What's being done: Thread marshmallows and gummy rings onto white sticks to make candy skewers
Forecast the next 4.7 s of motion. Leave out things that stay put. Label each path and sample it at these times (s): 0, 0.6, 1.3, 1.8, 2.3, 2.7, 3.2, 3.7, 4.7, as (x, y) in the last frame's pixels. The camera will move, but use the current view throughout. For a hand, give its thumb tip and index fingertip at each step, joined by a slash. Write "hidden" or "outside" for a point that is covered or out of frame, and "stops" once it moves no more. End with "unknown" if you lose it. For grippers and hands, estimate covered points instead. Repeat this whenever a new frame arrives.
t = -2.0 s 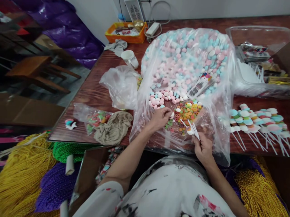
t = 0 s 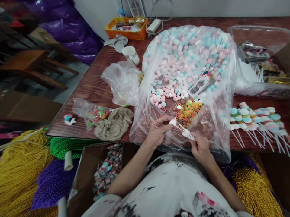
bunch of white sticks: (189, 136) (186, 137) (185, 135) (186, 135) (205, 125) (207, 125) (201, 127) (198, 128) (188, 136)
candy skewer on a white stick: (184, 131) (182, 132) (180, 132) (180, 135) (198, 123) (200, 123) (195, 125) (193, 126) (182, 132)
pink and white marshmallow: (173, 122) (167, 122) (171, 122) (175, 126) (196, 119) (199, 119) (192, 121) (190, 122) (179, 128)
left hand: (174, 126)/(172, 120) (168, 126)/(165, 119) (171, 127)/(172, 123) (176, 133)/(176, 127) (175, 115)/(177, 112) (174, 115)/(177, 116) (177, 116)/(177, 117) (173, 124)/(177, 121) (172, 127)/(176, 125)
right hand: (192, 139)/(188, 136) (190, 141)/(184, 139) (189, 141)/(184, 140) (184, 141)/(181, 143) (199, 131)/(197, 134) (203, 131)/(200, 135) (198, 132)/(196, 134) (197, 134)/(194, 133) (194, 140)/(189, 136)

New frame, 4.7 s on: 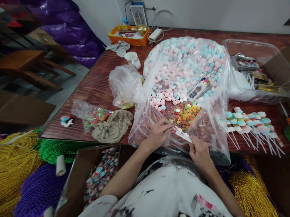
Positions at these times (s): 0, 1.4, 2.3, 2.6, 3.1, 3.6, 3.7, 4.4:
bunch of white sticks: (187, 138) (186, 136) (201, 129) (199, 129) (200, 129) (199, 128) (199, 129) (187, 129)
candy skewer on a white stick: (181, 134) (179, 135) (195, 128) (194, 129) (194, 129) (193, 129) (194, 128) (182, 128)
pink and white marshmallow: (179, 131) (177, 132) (194, 125) (192, 126) (192, 126) (192, 125) (191, 125) (181, 127)
red gummy ring: (174, 128) (174, 129) (192, 123) (190, 123) (190, 123) (190, 123) (190, 123) (179, 124)
left hand: (172, 129)/(175, 127) (175, 129)/(177, 128) (175, 99)/(176, 100) (174, 100)/(174, 102) (173, 111)/(175, 109) (174, 108)/(173, 109) (173, 108)/(173, 110) (175, 119)/(177, 116)
right hand: (193, 142)/(188, 139) (184, 142)/(182, 144) (198, 134)/(195, 138) (197, 135)/(194, 136) (197, 135)/(194, 135) (197, 134)/(194, 135) (197, 134)/(194, 135) (190, 136)/(186, 136)

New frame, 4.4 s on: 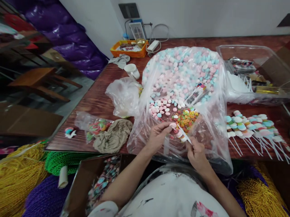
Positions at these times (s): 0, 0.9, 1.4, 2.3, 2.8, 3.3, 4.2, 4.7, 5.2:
bunch of white sticks: (186, 136) (181, 143) (195, 130) (185, 136) (184, 137) (189, 141) outside (195, 141) (205, 139)
candy skewer on a white stick: (181, 135) (175, 139) (188, 129) (180, 135) (178, 136) (182, 136) hidden hidden hidden
pink and white marshmallow: (180, 134) (174, 137) (187, 127) (178, 133) (177, 134) (182, 135) hidden hidden hidden
red gummy ring: (177, 131) (172, 133) (185, 124) (176, 131) (175, 131) (180, 132) hidden hidden hidden
pink and white marshmallow: (173, 125) (169, 130) (183, 121) (172, 127) (172, 127) (178, 129) hidden hidden hidden
left hand: (172, 127)/(174, 123) (167, 132)/(170, 128) (174, 121)/(178, 113) (173, 130)/(171, 124) (173, 132)/(173, 126) (176, 131)/(178, 126) (167, 135)/(168, 129) (159, 127)/(162, 125) (158, 119)/(159, 118)
right hand: (188, 144)/(185, 144) (182, 148)/(179, 149) (192, 138)/(191, 143) (186, 143)/(185, 148) (185, 146)/(182, 148) (191, 146)/(186, 146) (285, 145)/(279, 140) (190, 144)/(188, 143) (196, 142)/(195, 140)

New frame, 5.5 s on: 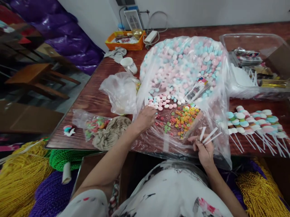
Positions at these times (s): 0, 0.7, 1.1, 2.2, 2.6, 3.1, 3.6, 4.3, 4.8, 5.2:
bunch of white sticks: (208, 137) (206, 135) (200, 131) (184, 139) (186, 137) (184, 140) (185, 142) (201, 132) (189, 138) (187, 139)
blue and white marshmallow: hidden hidden hidden (164, 127) (168, 128) (171, 125) (176, 129) (196, 132) (186, 136) (184, 137)
left hand: (156, 115)/(157, 116) (160, 110)/(162, 111) (163, 111)/(166, 109) (166, 131)/(163, 121) (166, 133)/(168, 127) (170, 131)/(170, 127) (174, 137)/(179, 135) (181, 127)/(181, 125) (174, 128)/(174, 124) (171, 129)/(170, 125)
right hand: (197, 140)/(197, 140) (199, 138)/(196, 136) (196, 137)/(195, 138) (187, 147)/(183, 145) (186, 146)/(184, 149) (182, 148)/(179, 149) (183, 148)/(178, 147) (197, 140)/(195, 142) (191, 144)/(187, 141) (190, 145)/(185, 142)

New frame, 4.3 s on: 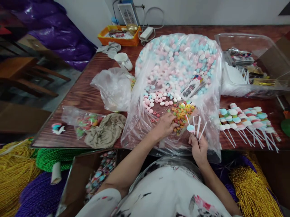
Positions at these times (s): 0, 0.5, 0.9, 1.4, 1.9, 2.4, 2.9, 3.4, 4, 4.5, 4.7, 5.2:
bunch of white sticks: (196, 128) (184, 134) (182, 135) (181, 136) (181, 135) (181, 135) (183, 134) (188, 134) (189, 131) (188, 132) (187, 132) (182, 136)
blue and white marshmallow: (191, 128) (181, 133) (180, 133) (178, 133) (179, 134) (179, 132) (179, 132) (185, 135) (184, 132) (183, 133) (183, 133) (180, 136)
yellow-orange gummy ring: hidden (168, 121) (164, 122) (165, 122) (164, 121) (166, 123) (169, 125) (181, 133) (182, 130) (180, 131) (180, 131) (176, 133)
pink and white marshmallow: hidden hidden hidden hidden hidden hidden hidden hidden hidden (167, 106) (168, 112) (163, 121)
left hand: (177, 124)/(177, 122) (170, 124)/(170, 121) (167, 125)/(166, 122) (166, 125)/(164, 121) (165, 124)/(163, 120) (166, 126)/(165, 123) (166, 125)/(166, 124) (182, 134)/(183, 133) (162, 105)/(163, 107) (169, 107)/(170, 107) (169, 115)/(170, 108) (165, 125)/(162, 118)
right hand: (192, 136)/(190, 138) (186, 140)/(182, 137) (185, 141)/(180, 138) (185, 141)/(180, 138) (184, 140)/(180, 139) (184, 140)/(180, 139) (184, 139)/(180, 138) (186, 140)/(183, 140) (186, 139)/(183, 139) (186, 139)/(182, 139) (186, 139)/(182, 139) (185, 142)/(180, 139)

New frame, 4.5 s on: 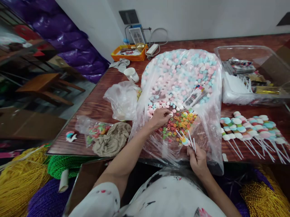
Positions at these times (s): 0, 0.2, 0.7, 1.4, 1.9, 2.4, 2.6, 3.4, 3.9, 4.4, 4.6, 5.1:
bunch of white sticks: (191, 142) (190, 142) (185, 146) (182, 148) (185, 145) (182, 145) (184, 144) (200, 140) (202, 140) (199, 140) (195, 143) (186, 143)
blue and white marshmallow: (186, 142) (186, 142) (184, 145) (183, 146) (184, 143) (179, 146) (181, 145) (192, 140) (195, 140) (193, 141) (189, 142) (183, 144)
yellow-orange gummy ring: (184, 140) (184, 140) (180, 142) (180, 143) (180, 140) (176, 142) (177, 142) (190, 138) (193, 137) (191, 138) (187, 140) (180, 142)
pink and white marshmallow: (171, 115) (171, 121) (167, 130) (171, 134) (170, 132) (170, 133) (169, 133) (188, 133) (191, 133) (188, 134) (184, 136) (177, 138)
orange gummy ring: hidden hidden hidden hidden hidden hidden hidden hidden hidden (175, 125) (174, 128) (170, 135)
left hand: (172, 115)/(173, 116) (172, 124)/(173, 117) (168, 134)/(165, 127) (168, 139)/(172, 135) (167, 138)/(172, 136) (168, 138)/(168, 132) (170, 139)/(170, 130) (170, 137)/(172, 126) (172, 129)/(174, 127) (177, 125)/(176, 127) (174, 129)/(172, 129) (172, 139)/(169, 136)
right hand: (189, 149)/(186, 148) (189, 149)/(186, 148) (188, 152)/(184, 148) (192, 157)/(184, 150) (192, 153)/(186, 149) (184, 153)/(180, 151) (184, 152)/(180, 151) (194, 147)/(192, 151) (197, 147)/(196, 152) (195, 147)/(193, 150) (192, 149)/(189, 150) (187, 151)/(183, 151)

